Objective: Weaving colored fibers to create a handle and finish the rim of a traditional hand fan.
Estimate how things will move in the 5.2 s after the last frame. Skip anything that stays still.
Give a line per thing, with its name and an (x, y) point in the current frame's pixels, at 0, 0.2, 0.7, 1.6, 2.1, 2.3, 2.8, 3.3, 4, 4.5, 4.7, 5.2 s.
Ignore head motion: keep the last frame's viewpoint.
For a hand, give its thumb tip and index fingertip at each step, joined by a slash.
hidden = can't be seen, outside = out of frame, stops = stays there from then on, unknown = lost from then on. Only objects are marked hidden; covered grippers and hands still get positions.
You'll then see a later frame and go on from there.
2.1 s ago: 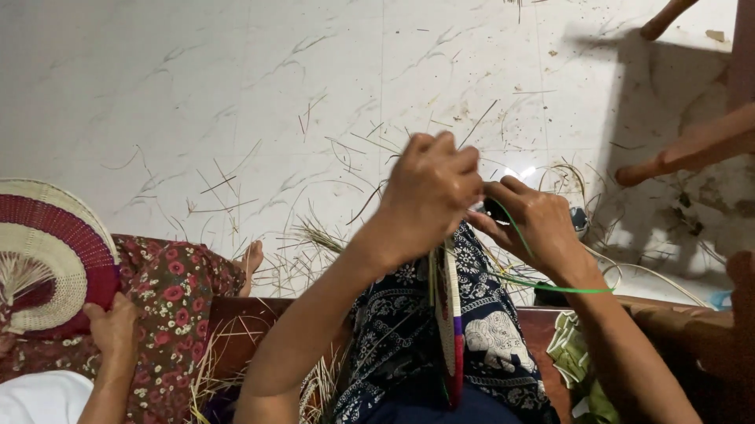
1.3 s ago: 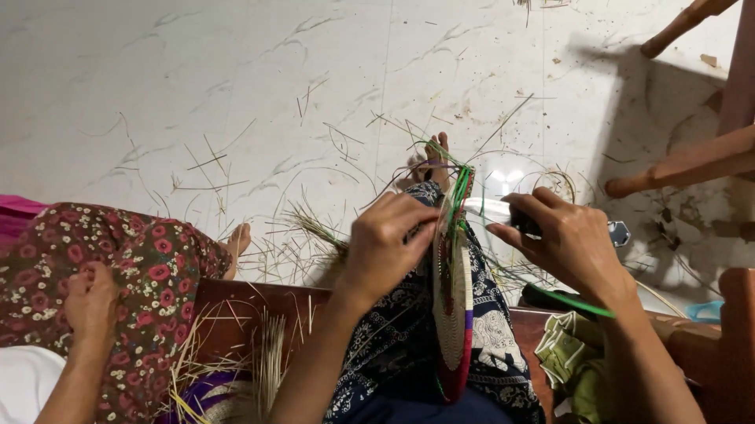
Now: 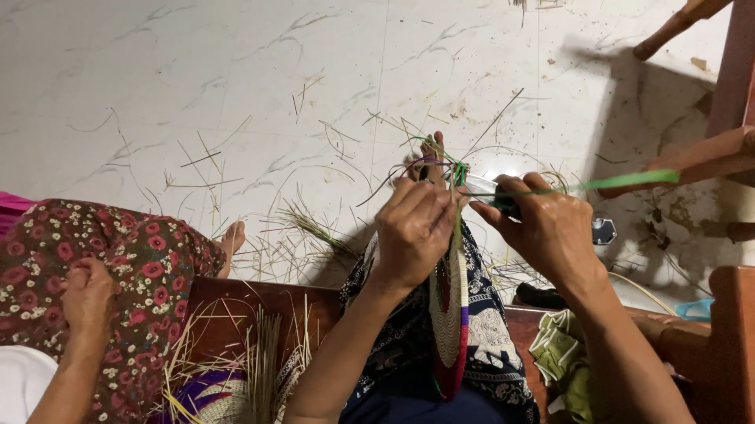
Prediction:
round woven fan with red, cream and green bands: (448, 300) (445, 307) (438, 296) (435, 299) (437, 301) (435, 305) (443, 301) (474, 297) (463, 313) (463, 313) (463, 313) (467, 321)
knife with black handle: (495, 194) (491, 195) (496, 212) (491, 199) (497, 198) (502, 197) (538, 229) (635, 279) (550, 294) (546, 307) (554, 312) (549, 318)
left hand: (462, 196)/(457, 202) (479, 208)/(475, 214) (429, 265)/(423, 264) (448, 179)/(451, 177) (462, 199)/(465, 198) (498, 217)/(494, 218) (468, 205)/(467, 181) (570, 225)/(547, 209) (493, 267)/(472, 234) (348, 289)/(357, 260) (409, 279)/(417, 269) (476, 268)/(468, 263)
right hand: (475, 210)/(497, 188) (472, 215)/(487, 193) (479, 225)/(497, 200) (478, 216)/(489, 188) (480, 213)/(502, 187) (501, 216)/(504, 190) (516, 244)/(536, 221) (614, 290)/(623, 276) (567, 278)/(540, 271) (549, 293)/(534, 298) (554, 297)/(541, 299) (544, 304)/(531, 313)

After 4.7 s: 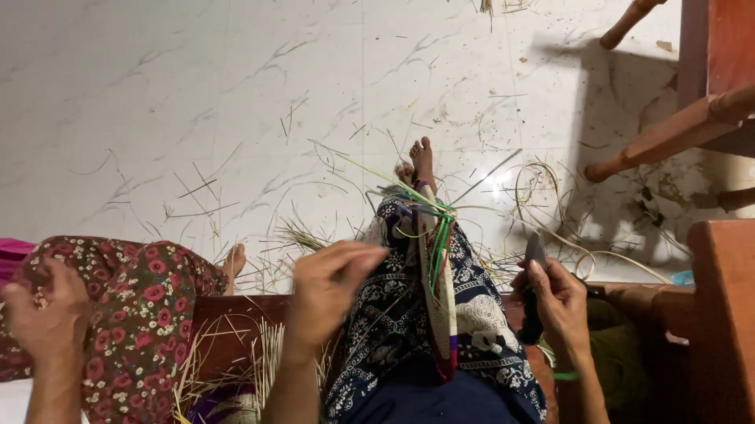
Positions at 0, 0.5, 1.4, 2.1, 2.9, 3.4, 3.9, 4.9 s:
round woven fan with red, cream and green bands: (439, 285) (445, 291) (453, 293) (456, 302) (450, 277) stops
knife with black handle: (533, 280) (529, 286) (515, 282) (508, 281) (516, 280) (512, 286) (489, 303) (543, 275)
left hand: (382, 253)/(391, 245) (438, 233)/(433, 232) (484, 253)/(490, 252) (498, 248)/(499, 265) (505, 244)/(510, 255) (501, 242)/(510, 250) (502, 243)/(509, 252) (518, 248)/(525, 245)
right hand: (531, 265)/(520, 271) (521, 273)/(511, 284) (510, 278)/(496, 280) (495, 287)/(491, 303) (502, 287)/(500, 280) (495, 277)/(486, 293) (501, 308)/(498, 319) (498, 317)/(498, 329)

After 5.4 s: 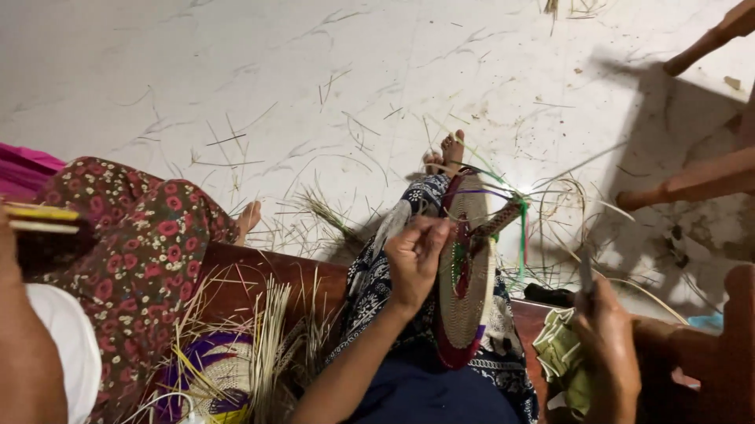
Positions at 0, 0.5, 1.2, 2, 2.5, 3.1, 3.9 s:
round woven fan with red, cream and green bands: (465, 266) (502, 268) (418, 269) (408, 267) stops
knife with black handle: (586, 283) (622, 290) (555, 291) (514, 261) (516, 253) (511, 246) (513, 237)
left hand: (451, 228)/(456, 224) (573, 210)/(579, 182) (511, 237)/(513, 224) (521, 230)/(516, 230) (533, 223)/(522, 226) (524, 241)/(516, 244) (518, 213)/(513, 219)
right hand: (578, 303)/(576, 296) (617, 304)/(607, 296) (547, 306)/(548, 275) (507, 278)/(516, 255) (508, 264)/(518, 244) (506, 256)/(511, 241) (506, 253)/(517, 232)

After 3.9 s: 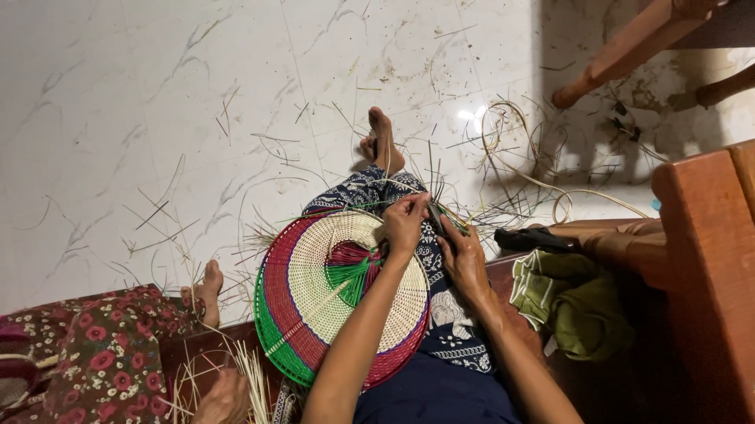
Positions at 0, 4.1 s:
left hand: (432, 196)/(431, 202) (459, 226)/(455, 232)
right hand: (437, 240)/(439, 215) (443, 242)/(447, 237)

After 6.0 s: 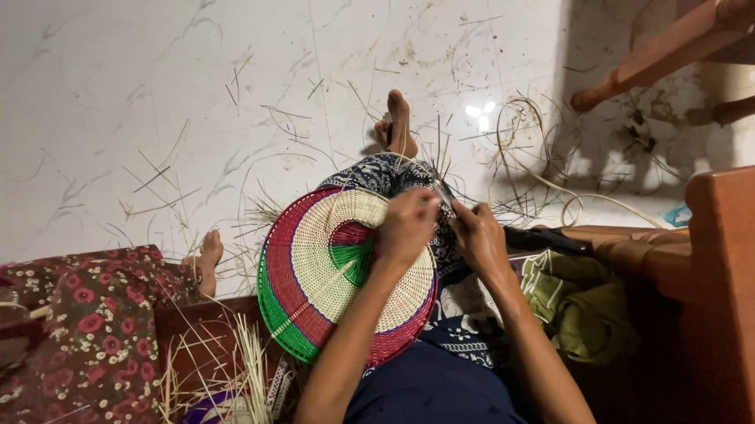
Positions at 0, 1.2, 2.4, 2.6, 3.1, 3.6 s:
knife with black handle: (447, 203) (222, 367) (194, 376) (190, 388) stops
left hand: (425, 203)/(425, 202) (245, 381)/(238, 398) (261, 369)/(234, 370) (298, 361)/(290, 350) (273, 380)/(240, 370) (172, 381)/(166, 372)
right hand: (455, 230)/(453, 214) (431, 272)/(424, 259) (387, 344)/(379, 324) (376, 380)/(356, 354) (401, 363)/(384, 338) (389, 360)/(377, 344)

